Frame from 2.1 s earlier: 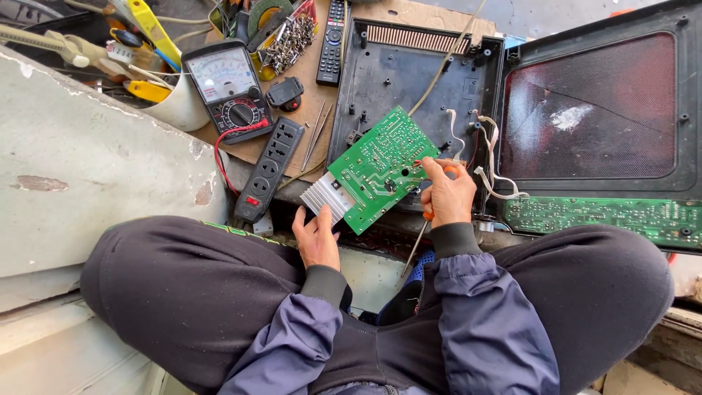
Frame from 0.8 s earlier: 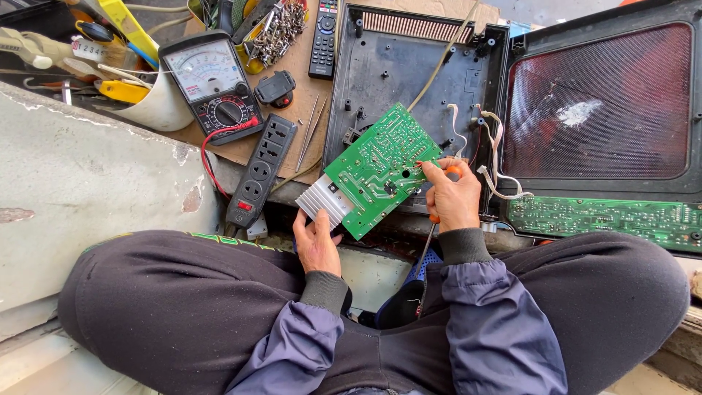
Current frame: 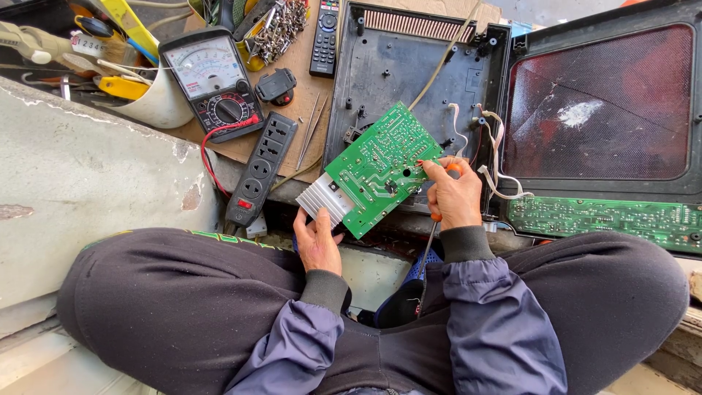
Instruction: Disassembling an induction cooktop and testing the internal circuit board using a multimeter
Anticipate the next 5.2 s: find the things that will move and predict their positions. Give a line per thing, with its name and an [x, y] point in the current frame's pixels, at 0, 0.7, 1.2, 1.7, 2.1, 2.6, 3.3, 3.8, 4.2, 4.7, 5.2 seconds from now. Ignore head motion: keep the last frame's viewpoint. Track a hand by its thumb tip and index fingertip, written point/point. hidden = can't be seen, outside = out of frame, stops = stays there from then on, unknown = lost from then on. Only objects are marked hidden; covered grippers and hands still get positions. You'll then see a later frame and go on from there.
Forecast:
orange-handled screwdriver: [437, 217] [436, 218] [433, 220] [418, 247] [419, 246] [421, 247] [419, 250] [420, 250] [420, 246] stops
left hand: [324, 207]/[303, 204] [324, 209]/[304, 205] [327, 204]/[308, 205] [339, 204]/[314, 205] [343, 204]/[317, 204] stops
right hand: [429, 163]/[439, 164] [431, 162]/[440, 165] [428, 164]/[436, 168] [408, 188]/[415, 192] [411, 188]/[421, 192] [413, 190]/[422, 193] [411, 193]/[422, 194] [410, 192]/[423, 196] [411, 183]/[422, 193] stops

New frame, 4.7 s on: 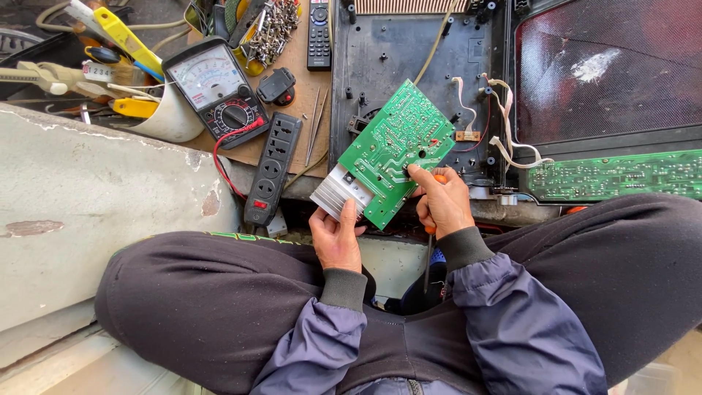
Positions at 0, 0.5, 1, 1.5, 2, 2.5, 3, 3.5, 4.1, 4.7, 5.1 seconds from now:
left hand: [353, 201]/[329, 203] [354, 199]/[330, 202] [353, 199]/[330, 202] [351, 204]/[332, 210] [342, 175]/[326, 158] [371, 146]/[352, 140] [370, 147]/[356, 139] [370, 152]/[360, 142] [369, 153]/[362, 141] [376, 153]/[361, 148] [379, 152]/[364, 143]

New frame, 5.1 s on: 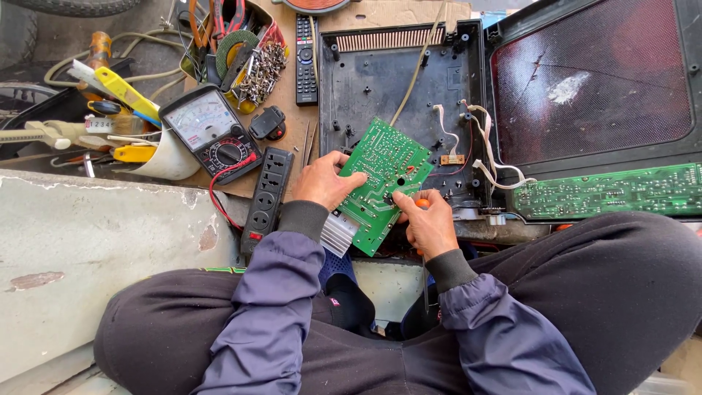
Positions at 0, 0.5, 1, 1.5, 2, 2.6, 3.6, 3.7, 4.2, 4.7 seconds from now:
orange-handled screwdriver: [422, 251] [422, 250] [421, 249] [420, 244] [421, 244] [426, 198] [426, 242] [429, 243] [432, 201] [430, 203]
left hand: [365, 179]/[351, 170] [364, 176]/[350, 165] [363, 177]/[350, 163] [360, 175]/[348, 157] [362, 173]/[345, 156] [352, 156]/[345, 160] [368, 185]/[357, 162] [367, 183]/[357, 160] [362, 174]/[348, 166] [360, 173]/[347, 170]
right hand: [399, 194]/[413, 205] [398, 192]/[411, 203] [397, 192]/[411, 204] [398, 189]/[410, 199] [397, 188]/[411, 199] [402, 184]/[412, 196] [407, 197]/[406, 195] [408, 196]/[409, 190] [412, 200]/[412, 188] [412, 202]/[412, 186]

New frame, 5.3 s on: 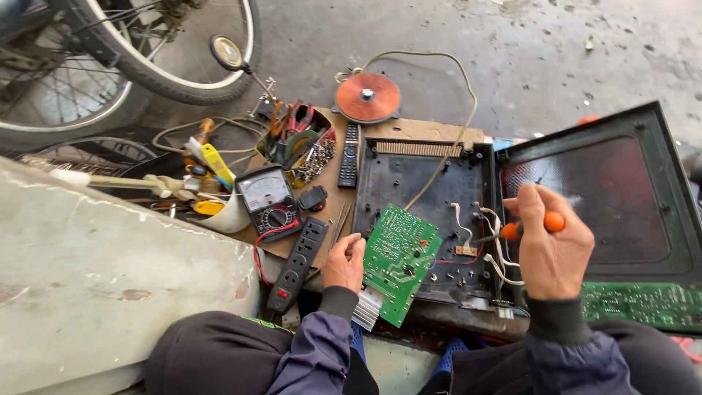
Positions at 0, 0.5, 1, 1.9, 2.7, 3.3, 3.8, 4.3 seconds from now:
green circuit board with heatsink: [395, 266] [377, 265] stops
orange-handled screwdriver: [511, 232] [490, 198] [547, 181] outside outside [684, 335] [680, 282] outside
cooktop glass lid with control board: [598, 219] [598, 219] [598, 219] [598, 219] [594, 196] [582, 164] [582, 165] [588, 164]
left hand: [361, 245]/[359, 239] [342, 225]/[339, 218] [400, 232]/[402, 219] [433, 235]/[436, 221] [688, 321]/[695, 281] [615, 294]/[637, 258] [611, 288]/[635, 257] [637, 294]/[654, 260]
right hand: [528, 192]/[523, 189] [512, 213]/[517, 200] [550, 234]/[546, 213] [644, 338]/[658, 322] [635, 363]/[656, 347] [615, 336]/[625, 316] [621, 283]/[632, 263] [560, 191]/[573, 176]

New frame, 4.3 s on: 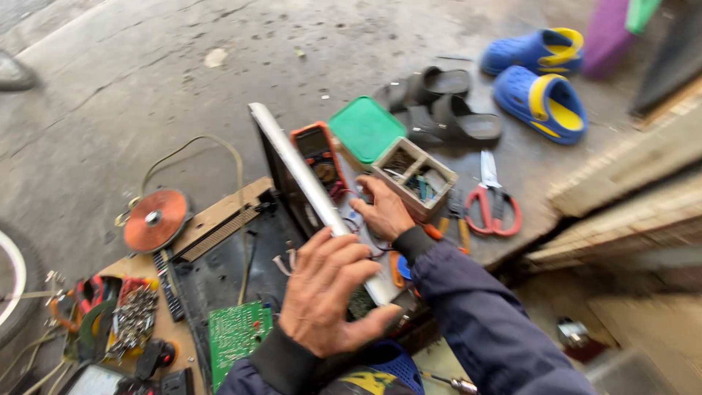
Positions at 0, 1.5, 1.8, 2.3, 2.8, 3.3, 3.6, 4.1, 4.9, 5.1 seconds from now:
cooktop glass lid with control board: [313, 197] [363, 211] [338, 234] [322, 252] [363, 222] [407, 194] [461, 178] [455, 202] [443, 213] [381, 225]
orange digital multimeter: [319, 160] [613, 204] [422, 221] hidden hidden hidden hidden hidden hidden hidden
left hand: [395, 301]/[378, 266] [494, 297]/[474, 256] [442, 337]/[417, 309] [425, 354]/[412, 342] outside outside/[394, 382] [344, 339]/[348, 313] [313, 256]/[328, 240] [293, 279]/[311, 262] [291, 316]/[311, 297]
right hand: [355, 201]/[359, 179] [619, 234]/[621, 215] [427, 259]/[438, 228] [425, 234]/[398, 209] [381, 239]/[390, 244] [459, 207]/[447, 195] [565, 219]/[551, 199] [555, 273]/[544, 251] [534, 263]/[537, 252] unknown

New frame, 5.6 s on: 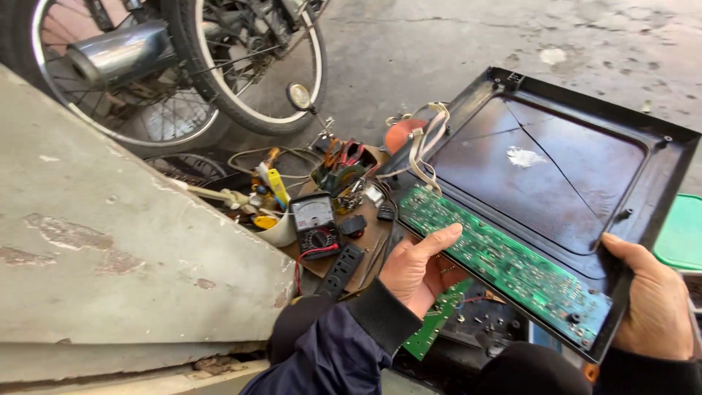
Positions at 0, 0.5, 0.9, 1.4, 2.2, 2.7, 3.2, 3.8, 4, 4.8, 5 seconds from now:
cooktop glass lid with control board: [537, 197] [459, 162] [361, 157] [226, 114] [198, 163] [233, 169] [235, 165] [249, 140] stops
left hand: [452, 231]/[457, 225] [362, 194]/[366, 184] [329, 193]/[330, 149] [196, 83]/[173, 81] [203, 138]/[168, 134] [214, 145]/[199, 146] [220, 132]/[207, 128] [386, 136]/[394, 130] [455, 199]/[470, 226] [483, 325]/[481, 320] [493, 349]/[496, 344]
right hand: [621, 242]/[612, 242] [509, 175]/[504, 176] [407, 147]/[400, 152] [278, 130]/[272, 133] [227, 156]/[224, 163] [235, 155]/[228, 161] [230, 161]/[224, 169] [445, 160]/[428, 175] [572, 198]/[556, 193] [546, 323]/[549, 315] [549, 327]/[550, 318]

